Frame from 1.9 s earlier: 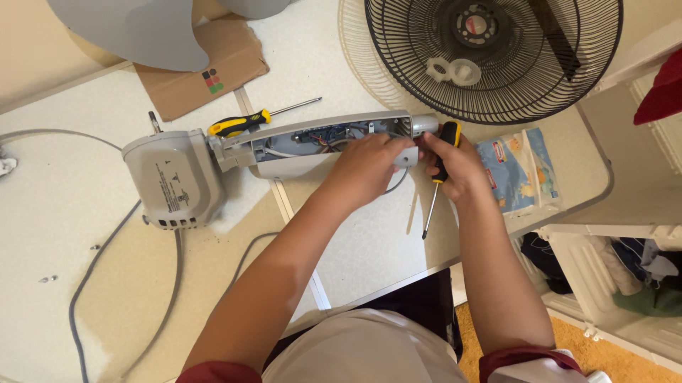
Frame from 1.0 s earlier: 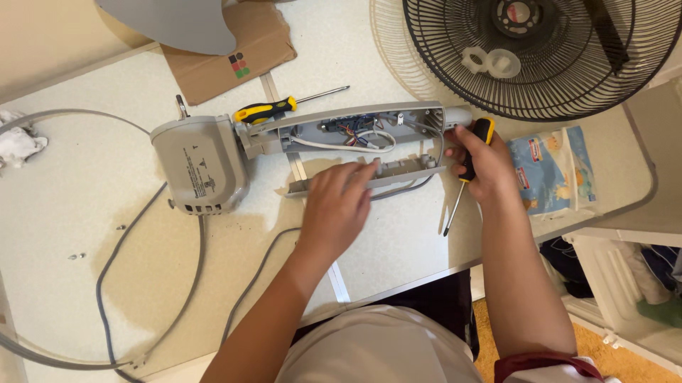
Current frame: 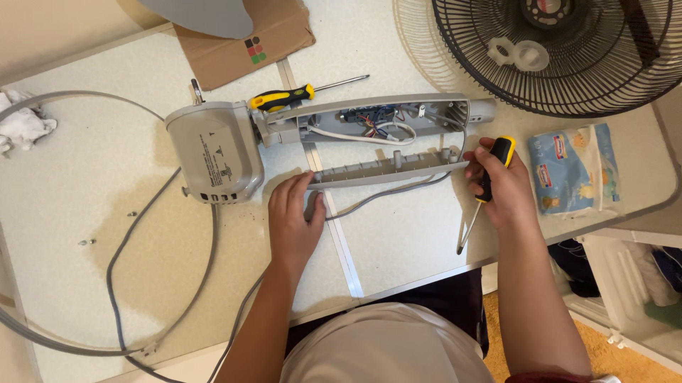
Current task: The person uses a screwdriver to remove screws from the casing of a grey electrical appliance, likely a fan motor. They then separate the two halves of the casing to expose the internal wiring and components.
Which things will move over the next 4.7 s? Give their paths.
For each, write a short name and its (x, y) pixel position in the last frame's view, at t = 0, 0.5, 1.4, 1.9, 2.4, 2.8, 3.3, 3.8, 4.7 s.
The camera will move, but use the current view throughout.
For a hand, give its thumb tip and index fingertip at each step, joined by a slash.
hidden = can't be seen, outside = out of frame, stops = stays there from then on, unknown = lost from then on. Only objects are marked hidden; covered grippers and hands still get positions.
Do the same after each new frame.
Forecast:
black and yellow screwdriver: (486, 189) (485, 190) (482, 191) (483, 192) (482, 192) (482, 191) (481, 193) (494, 189) (449, 153)
left hand: (319, 196)/(310, 173) (319, 197)/(311, 176) (385, 148)/(381, 86) (382, 133)/(377, 90) (388, 148)/(388, 91) (390, 137)/(396, 88) (390, 136)/(395, 90) (374, 145)/(371, 93) (221, 136)/(142, 115)
right hand: (482, 151)/(482, 142) (480, 151)/(483, 142) (475, 153)/(479, 143) (476, 153)/(481, 143) (476, 154)/(480, 143) (474, 153)/(479, 143) (478, 152)/(480, 143) (516, 148)/(513, 150) (503, 129)/(498, 112)

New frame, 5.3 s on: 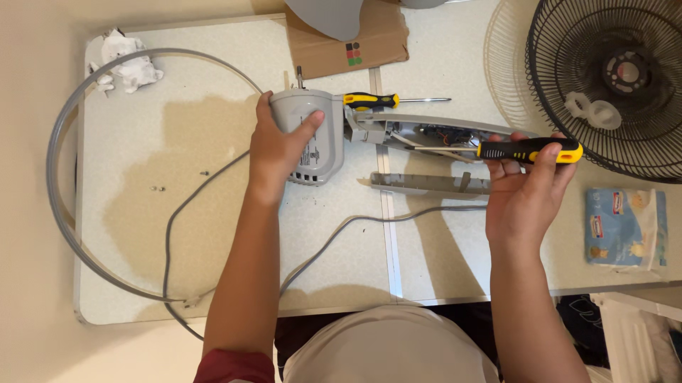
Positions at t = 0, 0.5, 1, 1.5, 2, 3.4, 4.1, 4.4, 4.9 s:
black and yellow screwdriver: (499, 151) (486, 138) (466, 117) (465, 115) (487, 125) (521, 163) (453, 194) (447, 194) (423, 215)
grey fan motor with neck housing: (392, 132) (388, 148) (386, 153) (386, 151) (389, 146) (404, 162) (397, 161) stops
left hand: (319, 117)/(266, 96) (320, 148)/(267, 118) (321, 147)/(271, 116) (321, 138)/(272, 114) (322, 133)/(272, 113) (341, 204)/(291, 161) (344, 205)/(289, 168) (343, 200)/(289, 167) (348, 199)/(289, 166)
right hand: (559, 151)/(555, 137) (541, 137)/(549, 124) (505, 103)/(518, 92) (502, 99)/(514, 87) (532, 111)/(542, 100) (579, 169)/(588, 151) (465, 222)/(512, 200) (456, 223)/(503, 203) (407, 247)/(465, 227)

